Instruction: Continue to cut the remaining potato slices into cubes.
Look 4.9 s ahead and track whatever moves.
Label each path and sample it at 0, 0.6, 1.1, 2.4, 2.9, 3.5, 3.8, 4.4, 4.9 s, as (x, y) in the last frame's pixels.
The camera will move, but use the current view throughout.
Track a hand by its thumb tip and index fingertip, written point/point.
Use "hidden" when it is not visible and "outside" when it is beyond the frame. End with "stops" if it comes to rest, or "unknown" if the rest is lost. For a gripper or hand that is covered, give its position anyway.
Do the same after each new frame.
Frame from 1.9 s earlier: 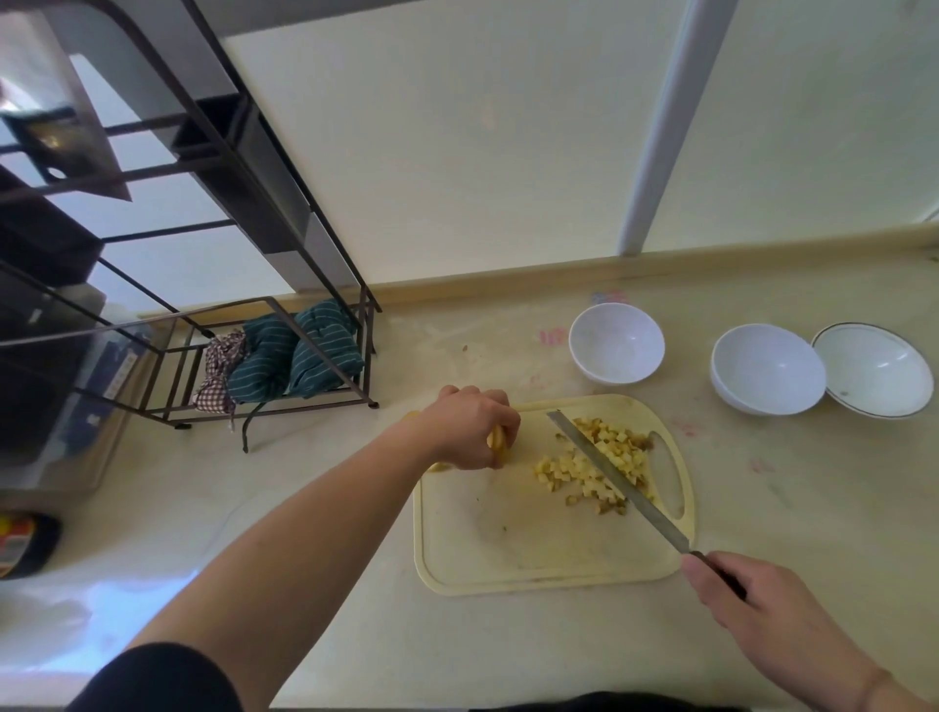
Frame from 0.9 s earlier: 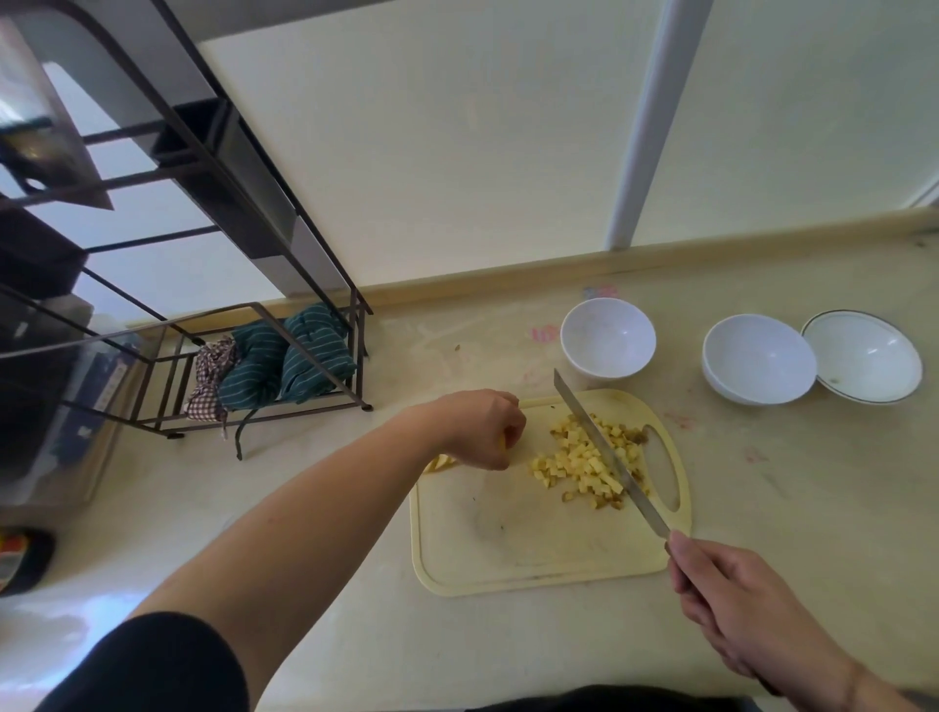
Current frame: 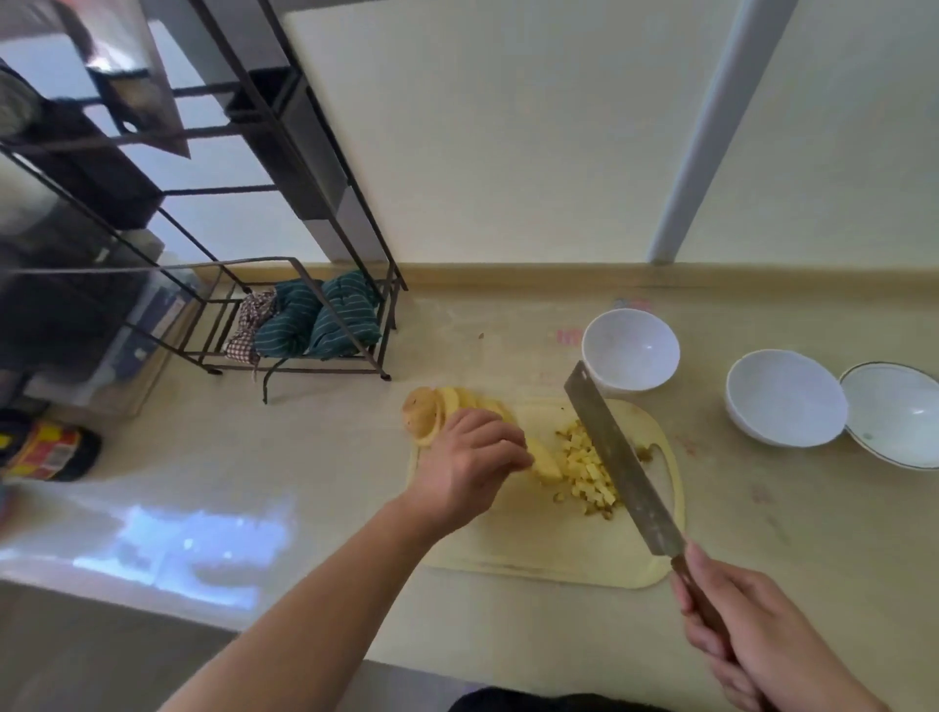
cleaver with wooden handle: (640, 493) (601, 527) (581, 530) (549, 514) (539, 507) (575, 525) (571, 525) (549, 520) (549, 520)
small bunch of potato slices: (534, 457) (517, 537) (513, 528) (520, 535) stops
left hand: (519, 454)/(521, 455) (537, 557)/(513, 529) (533, 542)/(524, 526) (529, 546)/(520, 521) (525, 537)/(511, 523) stops
right hand: (686, 555)/(688, 622) (649, 541)/(693, 592) (640, 560)/(685, 596) (600, 527)/(655, 554) (595, 520)/(649, 534) (632, 540)/(685, 553) (633, 541)/(676, 558) (605, 531)/(663, 556) (606, 533)/(645, 555)

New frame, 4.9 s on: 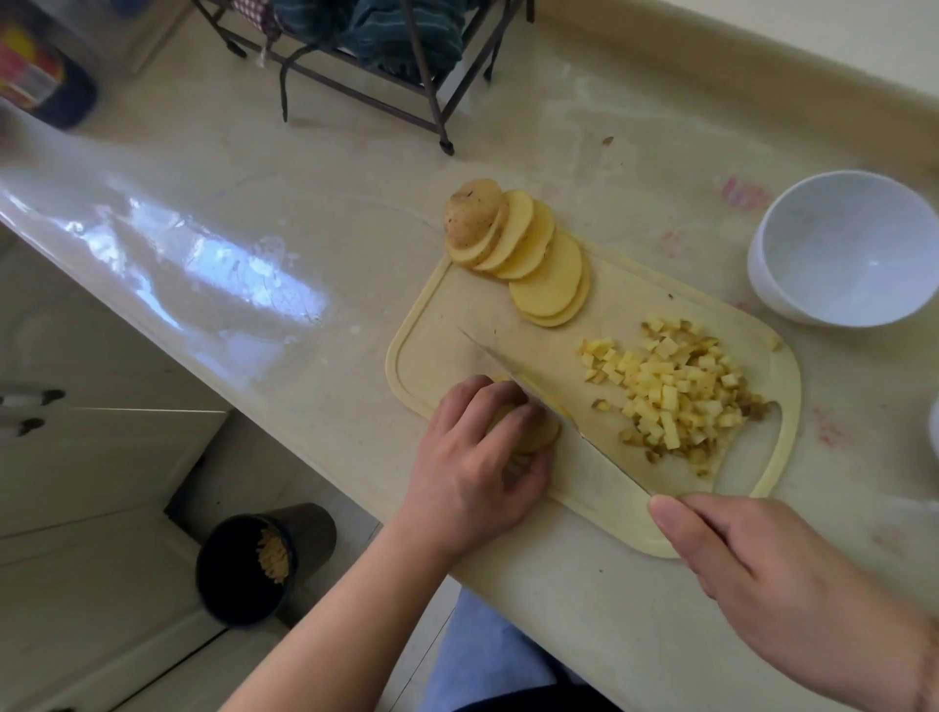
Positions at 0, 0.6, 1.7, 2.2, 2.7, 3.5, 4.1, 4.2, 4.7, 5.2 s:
cleaver with wooden handle: (580, 435) (583, 450) (571, 419) (585, 461) (551, 438) (529, 430) (554, 456) (561, 461) (542, 451) (549, 444)
left hand: (534, 433)/(524, 404) (528, 438)/(518, 409) (525, 435)/(514, 422) (525, 435)/(517, 423) (521, 438)/(520, 423) (518, 439)/(514, 423) (515, 440)/(509, 427) (513, 439)/(508, 428) (514, 439)/(511, 432) (512, 441)/(504, 439)
right hand: (663, 500)/(690, 543) (668, 527)/(713, 560) (646, 483)/(702, 547) (671, 535)/(721, 595) (624, 506)/(688, 564) (600, 489)/(663, 548) (630, 528)/(691, 591) (642, 538)/(708, 597) (614, 518)/(681, 571) (619, 513)/(687, 567)

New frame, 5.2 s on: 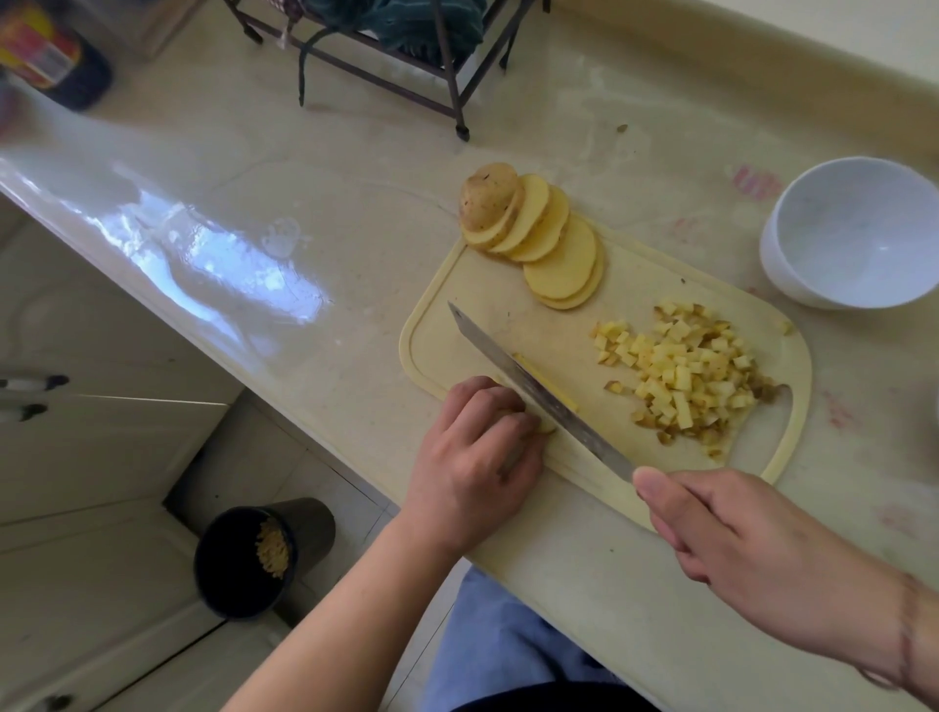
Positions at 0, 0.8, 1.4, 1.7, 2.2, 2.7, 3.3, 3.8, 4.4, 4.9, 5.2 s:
cleaver with wooden handle: (566, 418) (554, 432) (565, 427) (564, 447) (560, 448) (565, 416) (576, 447) (563, 487) (548, 463) (542, 478) (608, 539)
small bunch of potato slices: (536, 410) (536, 410) (536, 410) (536, 410) (536, 410) (536, 410) (566, 399) (541, 407) (537, 404) (543, 387) (539, 388)
left hand: (525, 422)/(517, 420) (520, 422)/(520, 422) (515, 425)/(513, 426) (513, 425)/(515, 424) (508, 423)/(517, 420) (508, 423)/(507, 421) (477, 437)/(485, 433) (531, 431)/(564, 381) (531, 425)/(547, 383) (534, 396)/(564, 357) (539, 373)/(565, 346)
right hand: (639, 480)/(702, 539) (626, 495)/(697, 551) (639, 488)/(705, 552) (640, 507)/(714, 574) (633, 508)/(694, 557) (637, 474)/(689, 536) (650, 537)/(711, 586) (597, 562)/(638, 526) (598, 536)/(646, 501) (622, 601)/(636, 528) (739, 709)/(716, 614)

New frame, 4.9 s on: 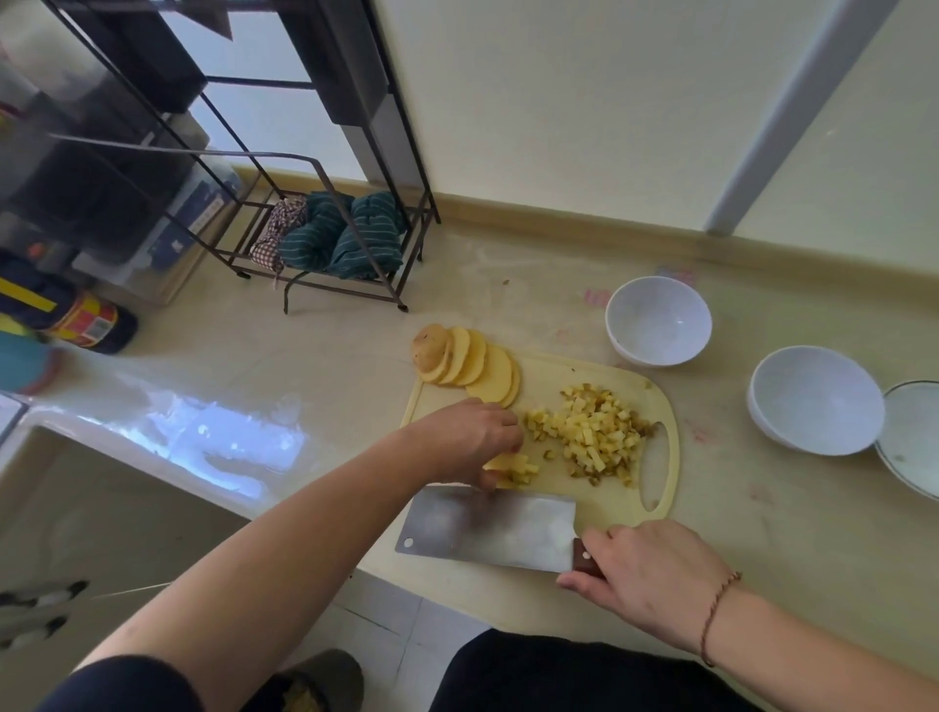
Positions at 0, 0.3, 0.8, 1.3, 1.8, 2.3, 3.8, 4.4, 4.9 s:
cleaver with wooden handle: (509, 531) (559, 559) (633, 594) (588, 515) (571, 503) (542, 503) (567, 490) (554, 485) (568, 494)
left hand: (496, 477)/(510, 442) (496, 459)/(508, 434) (511, 491)/(520, 432) (512, 493)/(506, 442) (513, 484)/(502, 430) (526, 486)/(500, 435) (524, 472)/(516, 463) stops
right hand: (569, 592)/(587, 551) (642, 630)/(647, 593) (715, 663)/(757, 666) (623, 571)/(657, 634) (600, 546)/(617, 609) (563, 548)/(580, 612) (605, 533)/(642, 579) (603, 535)/(638, 576) (615, 537)/(659, 578)

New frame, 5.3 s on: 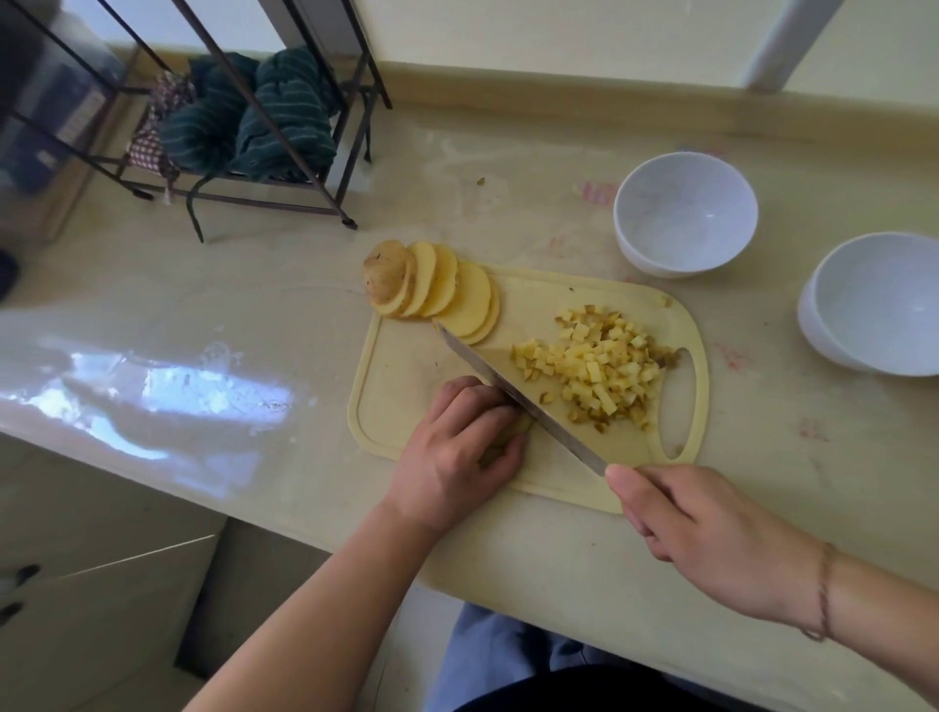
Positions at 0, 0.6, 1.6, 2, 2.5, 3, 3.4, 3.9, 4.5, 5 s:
cleaver with wooden handle: (546, 421) (562, 450) (572, 420) (553, 454) (573, 474) (573, 476) (551, 442) (555, 471) (574, 484) (564, 445)
left hand: (514, 422)/(504, 404) (508, 425)/(499, 419) (510, 424)/(504, 417) (506, 431)/(497, 427) (504, 431)/(498, 424) (503, 430)/(499, 421) (503, 430)/(499, 425) (493, 436)/(488, 434) stops
right hand: (607, 469)/(662, 526) (631, 510)/(682, 570) (634, 468)/(686, 533) (620, 508)/(677, 568) (651, 538)/(711, 580) (649, 540)/(705, 586) (623, 495)/(670, 553) (630, 532)/(681, 591) (654, 550)/(718, 589) (631, 496)/(677, 551)

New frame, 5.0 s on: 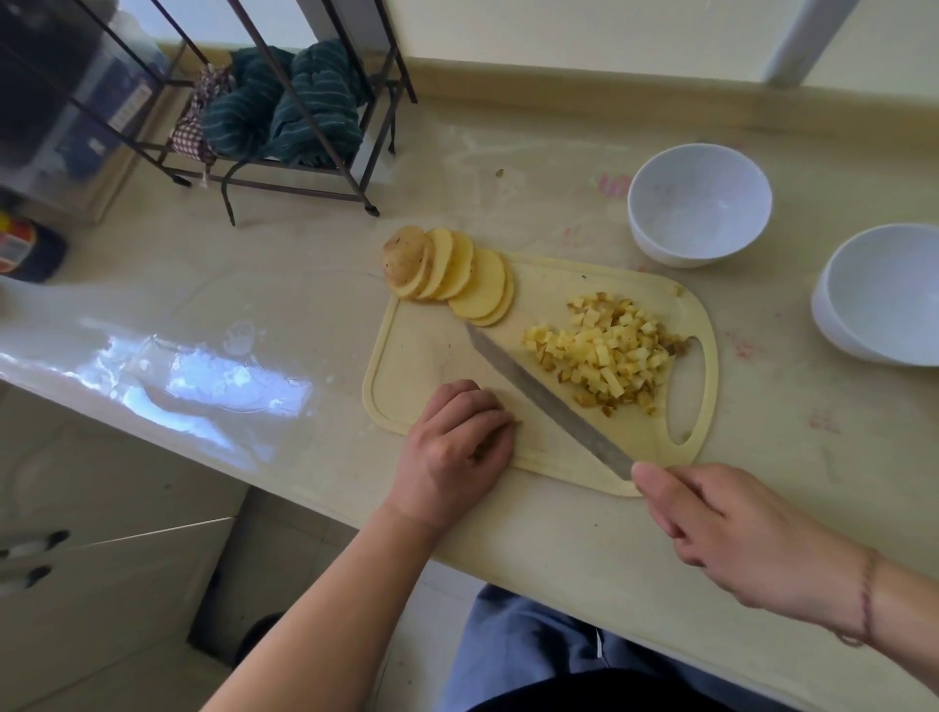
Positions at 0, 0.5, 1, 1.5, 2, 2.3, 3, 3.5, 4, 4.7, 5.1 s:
cleaver with wooden handle: (569, 420) (548, 438) (565, 456) (537, 429) (575, 399) (587, 396) (625, 434) (607, 420) (592, 420) (553, 431) (544, 445)
small bunch of potato slices: (508, 408) (508, 408) (508, 408) (508, 408) (508, 408) (508, 408) hidden hidden hidden (484, 419) (486, 416)
left hand: (501, 417)/(500, 412) (491, 425)/(489, 419) (492, 420)/(493, 417) (490, 419)/(493, 416) (493, 421)/(492, 416) (471, 406)/(473, 394) (586, 380)/(540, 384) (596, 351)/(551, 367) (630, 342)/(569, 357) (495, 432)/(478, 415) (488, 417)/(482, 416)
right hand: (633, 468)/(677, 527) (616, 491)/(670, 549) (644, 513)/(703, 567) (603, 470)/(660, 527) (637, 441)/(685, 503) (656, 435)/(720, 510) (713, 515)/(703, 483) (660, 479)/(693, 458) (644, 476)/(673, 437) (611, 469)/(657, 530) (606, 487)/(654, 545)

